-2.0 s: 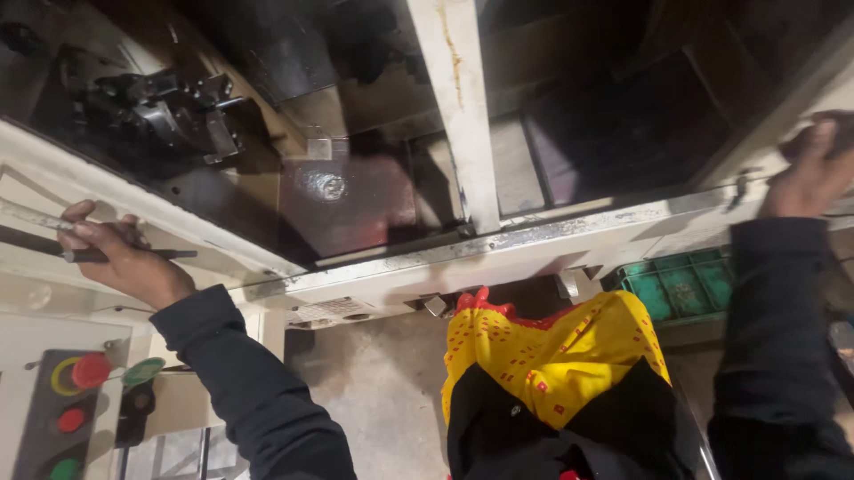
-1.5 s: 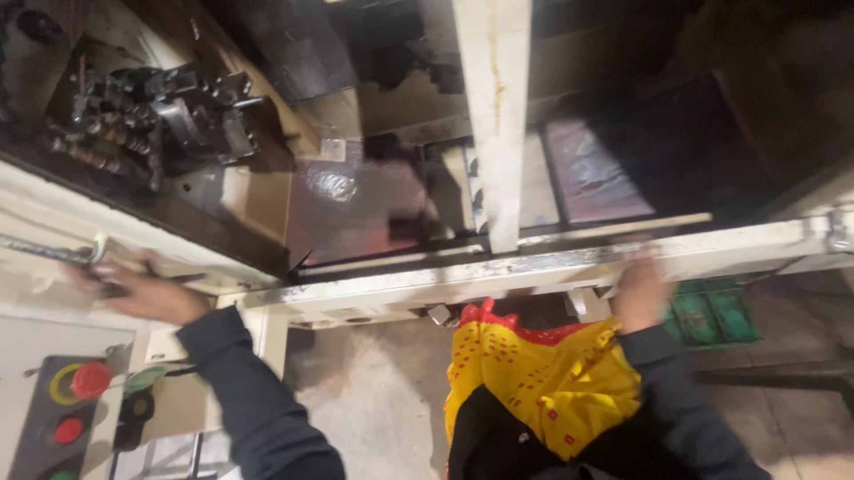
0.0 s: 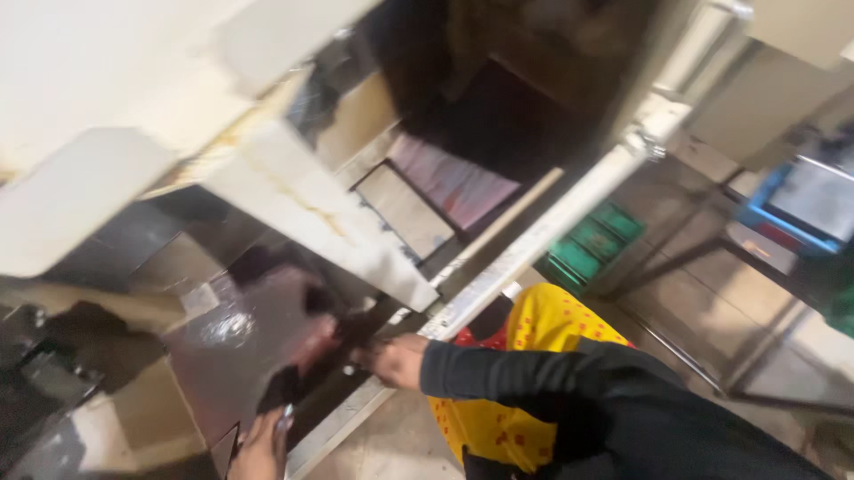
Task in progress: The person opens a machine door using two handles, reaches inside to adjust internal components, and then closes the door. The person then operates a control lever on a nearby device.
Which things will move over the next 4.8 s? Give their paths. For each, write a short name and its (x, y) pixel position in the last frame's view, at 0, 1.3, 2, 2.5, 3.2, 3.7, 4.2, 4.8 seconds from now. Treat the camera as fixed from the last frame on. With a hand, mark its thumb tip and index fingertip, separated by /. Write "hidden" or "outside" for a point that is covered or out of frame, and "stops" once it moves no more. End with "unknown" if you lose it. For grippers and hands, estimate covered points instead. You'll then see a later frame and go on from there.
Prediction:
short steel rod: (283, 420) (248, 417) (262, 406) (250, 407) (257, 402) (253, 418) (253, 396) (463, 209)
short steel rod: (358, 367) (219, 315) (79, 265) hidden hidden (50, 284) hidden hidden
short steel rod: hidden hidden hidden hidden hidden hidden (275, 367) (506, 173)
left hand: (288, 424)/(284, 404) (254, 420)/(243, 410) (270, 428)/(248, 406) (257, 423)/(238, 411) (267, 420)/(242, 401) (257, 428)/(240, 410) (264, 393)/(249, 386) (468, 190)/(469, 188)
right hand: (376, 368)/(361, 353) (220, 331)/(215, 290) (68, 279)/(101, 234) unknown

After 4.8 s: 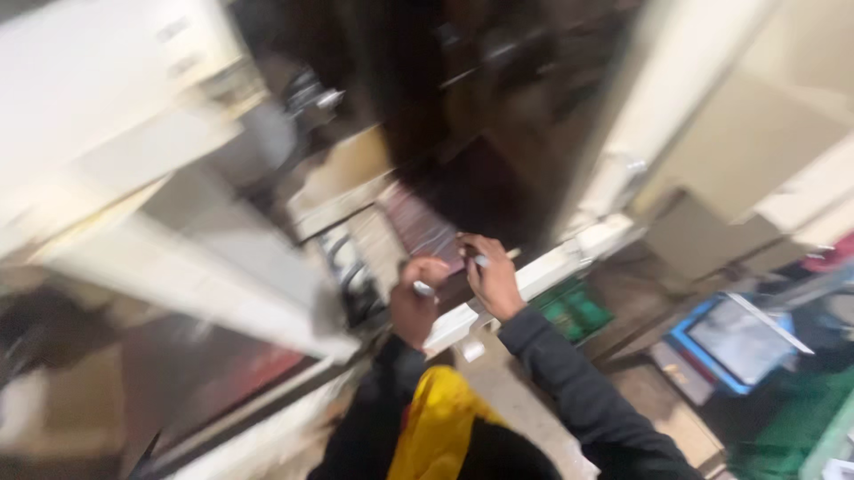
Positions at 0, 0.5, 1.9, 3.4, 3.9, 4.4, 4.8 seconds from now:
short steel rod: (424, 289) (441, 99) (407, 308) (405, 329) (406, 318) (411, 300) (405, 287)
short steel rod: (478, 259) (476, 238) (390, 83) hidden hidden hidden hidden
short steel rod: hidden (457, 75) (409, 318) (404, 340) (406, 329) (413, 309) (406, 294)
left hand: (434, 272)/(436, 269) (451, 86)/(464, 96) (410, 327)/(409, 301) (408, 344)/(406, 317) (409, 336)/(408, 310) (413, 318)/(409, 296) (408, 301)/(403, 280)
right hand: (465, 271)/(459, 253) (476, 254)/(474, 231) (406, 92)/(365, 84) unknown

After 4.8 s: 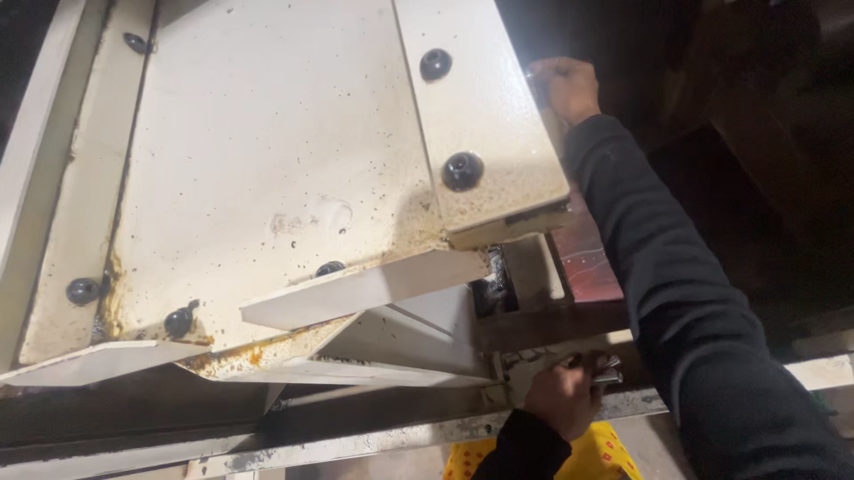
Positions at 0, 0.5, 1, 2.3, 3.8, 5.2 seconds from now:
white sliding machine door with windows and handle: hidden hidden (90, 475) (90, 475) (121, 368) (344, 306)
white sliding machine door with windows and handle: outside outside outside (570, 322) (631, 386) (700, 365)
short steel rod: (603, 365) (612, 370) (631, 394) outside (84, 455) outside
short steel rod: (604, 379) (613, 383) (629, 406) outside (77, 470) outside
left hand: (600, 385)/(603, 355) (608, 391)/(614, 364) (626, 409)/(633, 386) outside (99, 439)/(80, 403) outside
right hand: (539, 70)/(537, 66) (718, 203)/(721, 184) outside (600, 360)/(588, 351) (489, 380)/(506, 361) outside

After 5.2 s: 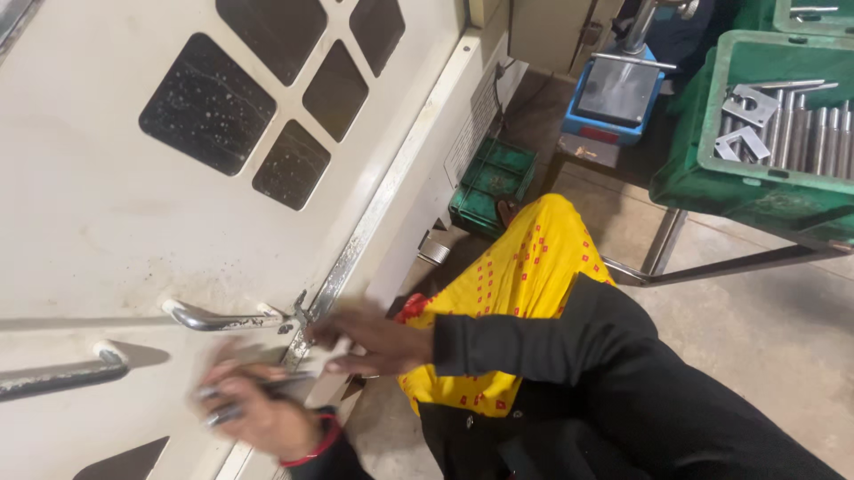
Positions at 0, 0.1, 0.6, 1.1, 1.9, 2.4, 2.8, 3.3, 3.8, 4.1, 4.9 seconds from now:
short steel rod: (247, 385) (303, 362) (379, 289) (343, 235) stops
short steel rod: (254, 401) (309, 375) (398, 289) (531, 205) (628, 74) (633, 73) (637, 65) (638, 52) (637, 51) (634, 52) (631, 75)
left hand: (233, 370)/(238, 360) (286, 355)/(295, 340) (390, 301)/(390, 277) (345, 246)/(344, 225) (343, 240)/(341, 225) (342, 242)/(339, 226) stops
right hand: (327, 367)/(305, 337) (348, 368)/(334, 356) (415, 308)/(409, 313) (508, 219)/(499, 221) (613, 98)/(625, 86) (615, 104)/(625, 93) (617, 97)/(627, 85) (619, 84)/(629, 73) (616, 82)/(627, 72) (612, 83)/(633, 64) (611, 106)/(619, 98)

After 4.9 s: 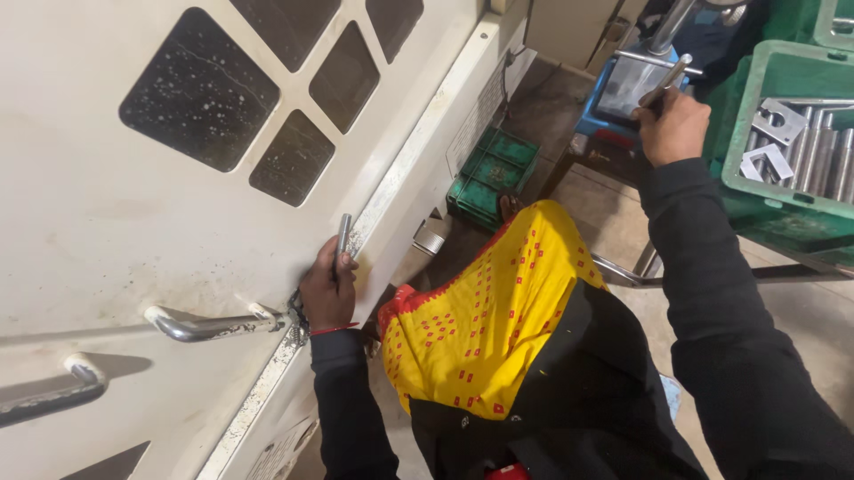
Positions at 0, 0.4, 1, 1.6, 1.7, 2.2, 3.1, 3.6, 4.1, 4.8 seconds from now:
short steel rod: (666, 81) (670, 74) (675, 54) (674, 53) (674, 54) (661, 72) (672, 90) (673, 83) stops
right hand: (640, 114)/(650, 106) (643, 108)/(653, 101) (650, 90)/(658, 78) (649, 90)/(659, 76) (648, 90)/(657, 77) (668, 108)/(675, 109) (654, 102)/(674, 101) (647, 111)/(663, 98) stops

